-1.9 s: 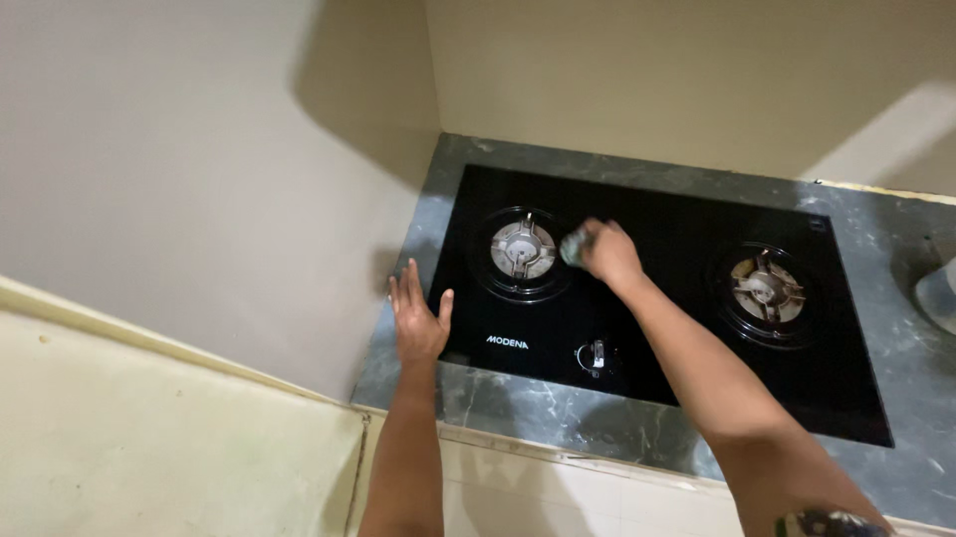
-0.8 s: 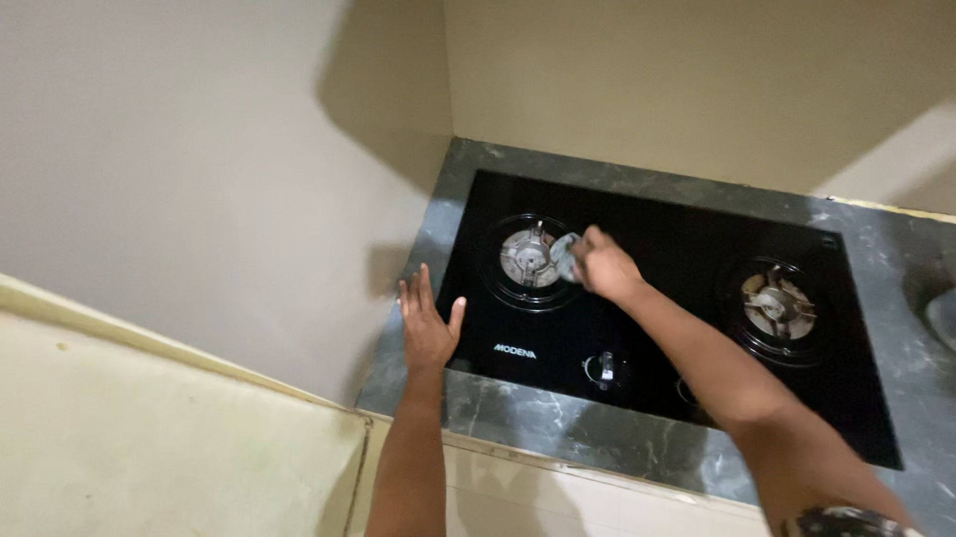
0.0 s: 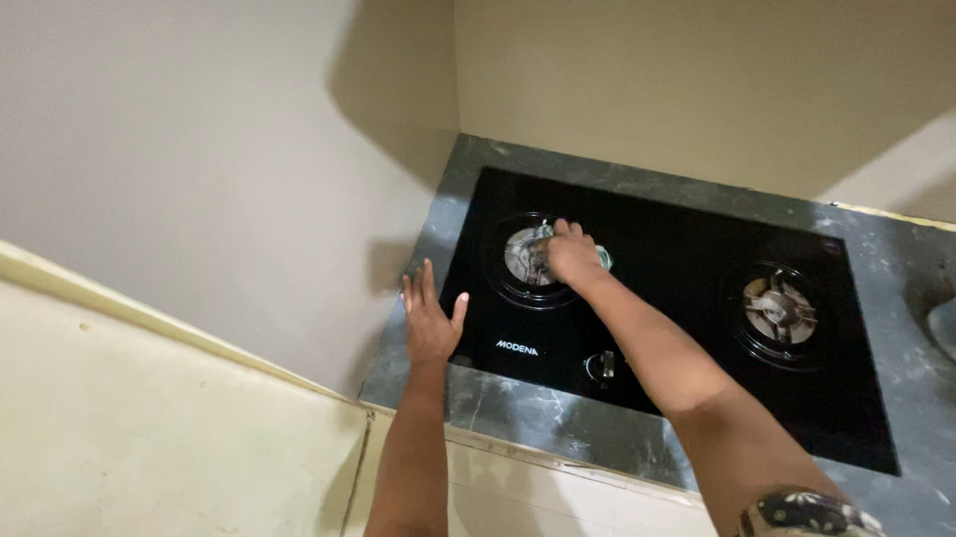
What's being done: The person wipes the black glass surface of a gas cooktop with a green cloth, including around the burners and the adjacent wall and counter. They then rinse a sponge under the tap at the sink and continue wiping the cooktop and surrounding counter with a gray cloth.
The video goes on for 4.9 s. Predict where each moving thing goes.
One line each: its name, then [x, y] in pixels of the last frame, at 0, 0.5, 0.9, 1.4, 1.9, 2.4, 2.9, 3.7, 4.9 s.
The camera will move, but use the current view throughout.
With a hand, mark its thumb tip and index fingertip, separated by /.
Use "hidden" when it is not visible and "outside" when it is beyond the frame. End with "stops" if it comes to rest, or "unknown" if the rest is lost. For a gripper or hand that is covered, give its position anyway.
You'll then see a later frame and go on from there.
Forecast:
green and white cloth: [575, 251] [586, 259] [562, 263] [556, 299] [527, 414] [583, 295] [670, 336] outside [655, 347]
left hand: [466, 294]/[424, 260] [467, 296]/[426, 261] [469, 296]/[428, 262] [467, 298]/[425, 264] [439, 313]/[400, 282] [474, 432]/[426, 404] [489, 530]/[441, 493] [543, 531]/[491, 479] [508, 508]/[448, 461]
right hand: [553, 263]/[531, 248] [544, 257]/[549, 255] [564, 257]/[553, 246] [565, 296]/[574, 272] [545, 376]/[536, 366] [563, 339]/[578, 292] [704, 367]/[697, 344] outside [648, 397]/[637, 363]

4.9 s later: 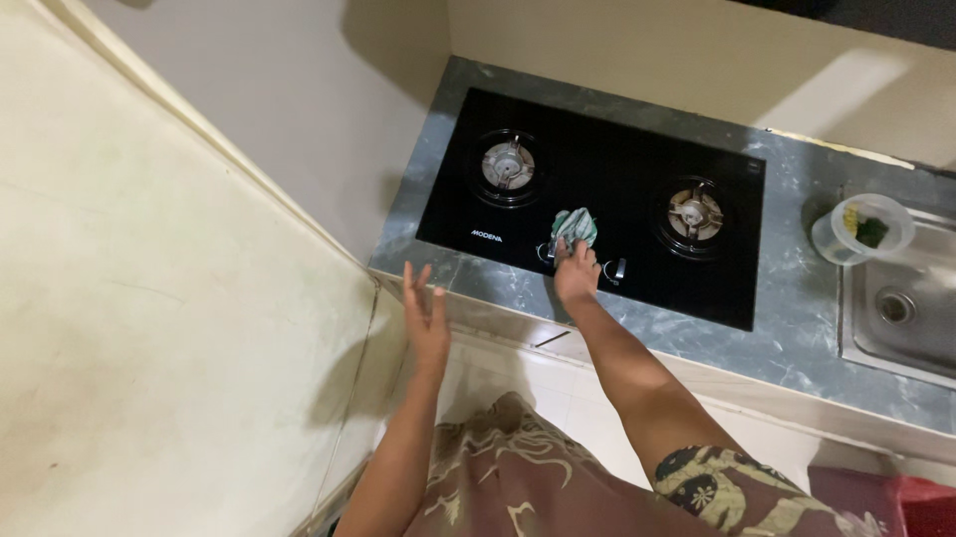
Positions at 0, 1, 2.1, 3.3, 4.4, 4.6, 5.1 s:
green and white cloth: [574, 230] [511, 186] [521, 151] [631, 272] outside outside outside
left hand: [439, 290]/[406, 265] [440, 279]/[406, 258] [440, 277]/[408, 257] [473, 264]/[445, 239] [749, 300]/[723, 267] [767, 314]/[741, 282] [811, 340]/[797, 311]
right hand: [564, 265]/[560, 242] [545, 244]/[538, 225] [553, 246]/[544, 251] [574, 295]/[583, 298] [852, 397]/[859, 369] outside [832, 351]/[835, 334]

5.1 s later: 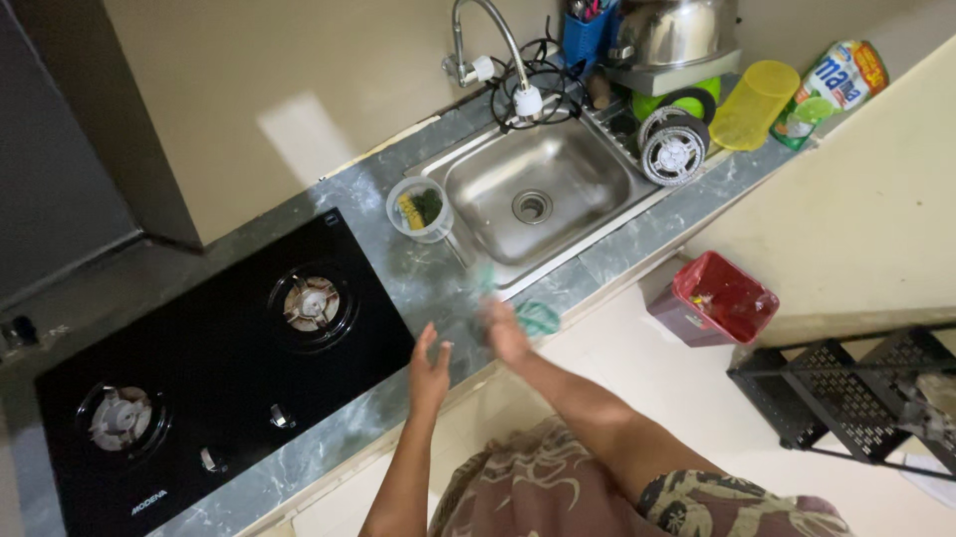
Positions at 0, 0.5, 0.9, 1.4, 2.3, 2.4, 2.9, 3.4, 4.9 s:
green and white cloth: [515, 309] [465, 288] [454, 263] [484, 245] stops
gray cloth: [934, 403] [934, 403] [934, 403] [934, 403] outside outside [942, 353] [763, 300] [580, 76]
white tap knob: [482, 69] [482, 69] [482, 69] [482, 69] [482, 69] [482, 69] [482, 69] [482, 69] [514, 14]
left hand: [445, 346]/[427, 327] [461, 290]/[459, 276] [507, 284]/[484, 254] [780, 344]/[788, 301] [843, 372]/[836, 354] [844, 368]/[837, 350] [799, 361]/[786, 354] [668, 268]/[665, 281] [556, 98]/[546, 92]
right hand: [485, 322]/[478, 306] [484, 295]/[474, 270] [619, 320]/[618, 301] [880, 405]/[875, 395] outside outside [884, 359]/[866, 348] [727, 288]/[723, 284] [519, 18]/[507, 4]

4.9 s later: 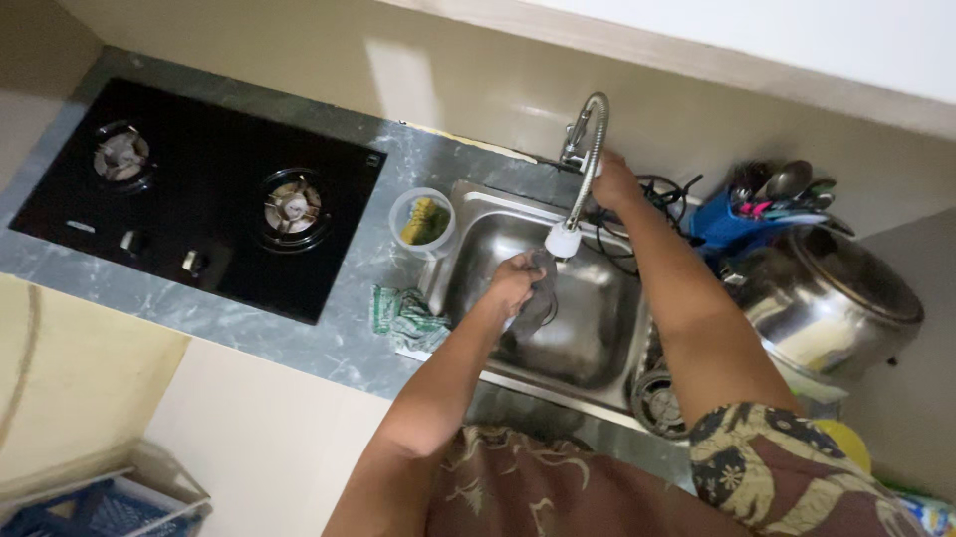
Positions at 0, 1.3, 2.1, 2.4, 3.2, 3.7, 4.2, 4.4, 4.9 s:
gray cloth: [536, 289] [532, 290] [541, 289] [525, 300] [535, 297] [527, 288] [548, 299] [568, 309] hidden
left hand: [544, 271]/[546, 257] [515, 274]/[543, 291] [522, 265]/[544, 278] [505, 268]/[527, 293] [532, 273]/[530, 277] [511, 257]/[523, 280] [546, 292]/[532, 277] [576, 314]/[571, 281] [603, 336]/[611, 342]
right hand: [594, 173]/[597, 152] [542, 278]/[539, 270] [556, 267]/[540, 267] [541, 266]/[537, 264] [547, 274]/[532, 276] [541, 274]/[537, 260] [569, 280]/[564, 271] [573, 288]/[559, 286] [563, 278]/[544, 279]

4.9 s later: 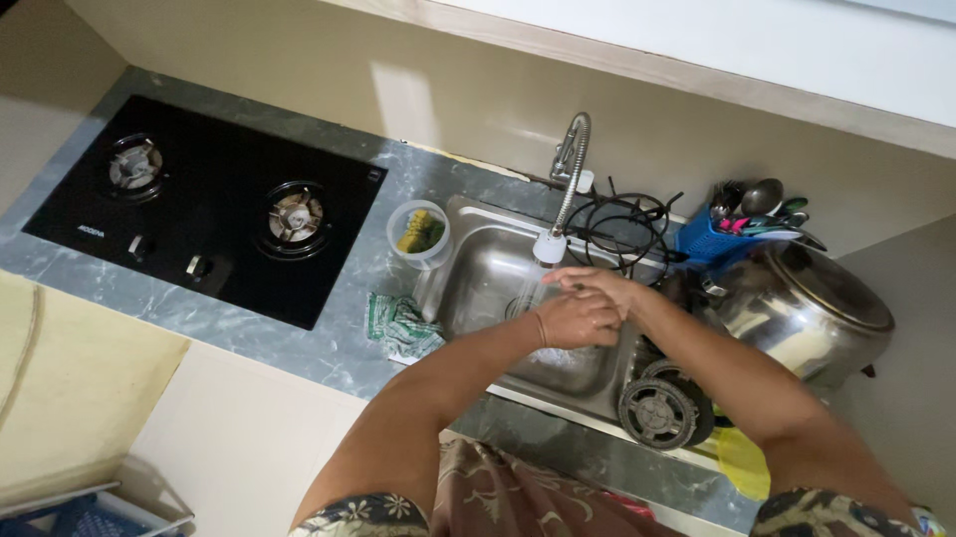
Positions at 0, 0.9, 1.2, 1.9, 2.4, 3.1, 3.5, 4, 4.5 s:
gray cloth: hidden hidden hidden [528, 301] [560, 328] hidden hidden hidden [494, 333]
left hand: [600, 335]/[607, 341] [591, 354]/[599, 354] [565, 362]/[571, 361] [513, 294]/[498, 273] [554, 324]/[580, 308] [560, 371]/[567, 372] [561, 378]/[560, 373] [547, 381]/[548, 375] [504, 389]/[520, 394]
right hand: [562, 280]/[543, 281] [597, 184]/[599, 172] [595, 168]/[587, 176] [528, 302]/[536, 282] [545, 287]/[527, 290] [516, 302]/[510, 314] [505, 307]/[523, 323] [500, 314]/[522, 326] [476, 298]/[480, 324]

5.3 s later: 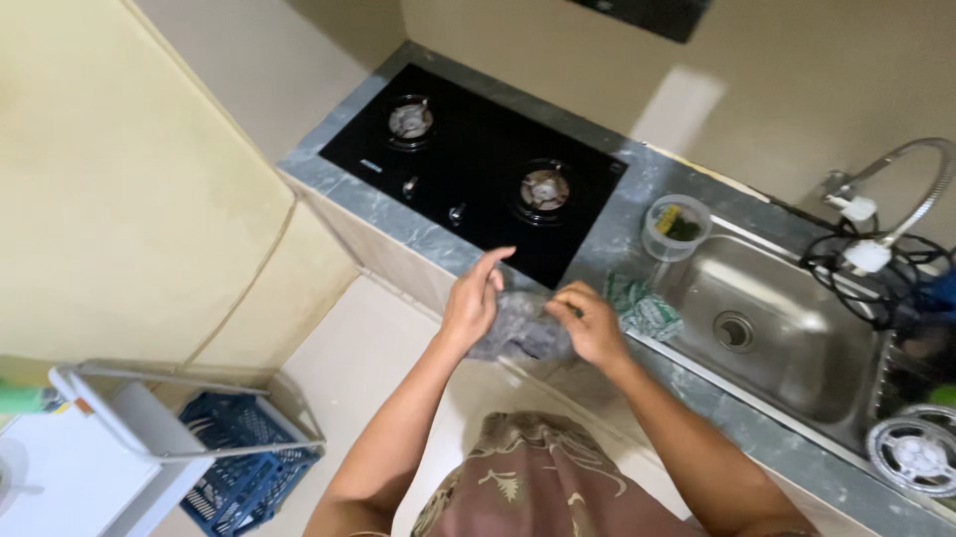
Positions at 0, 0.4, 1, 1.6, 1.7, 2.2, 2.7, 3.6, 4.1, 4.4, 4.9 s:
gray cloth: [521, 330] [509, 277] [516, 233] [488, 229] [480, 237] [507, 236] [551, 276] [516, 214] [511, 201] [515, 197] [500, 234]
left hand: [483, 286]/[506, 247] [471, 181]/[495, 150] [442, 241]/[407, 216] [349, 248]/[334, 230] [348, 228]/[335, 210] [373, 180]/[365, 165] [390, 182]/[381, 162] [400, 186]/[390, 161] stops
right hand: [550, 304]/[555, 304] [544, 279]/[555, 272] [536, 241]/[572, 216] [461, 221]/[478, 201] [467, 232]/[480, 210] [487, 219]/[509, 204] [544, 242]/[566, 227] [510, 174]/[525, 173] [496, 167]/[518, 165] [500, 160]/[528, 155] [490, 234]/[493, 218]

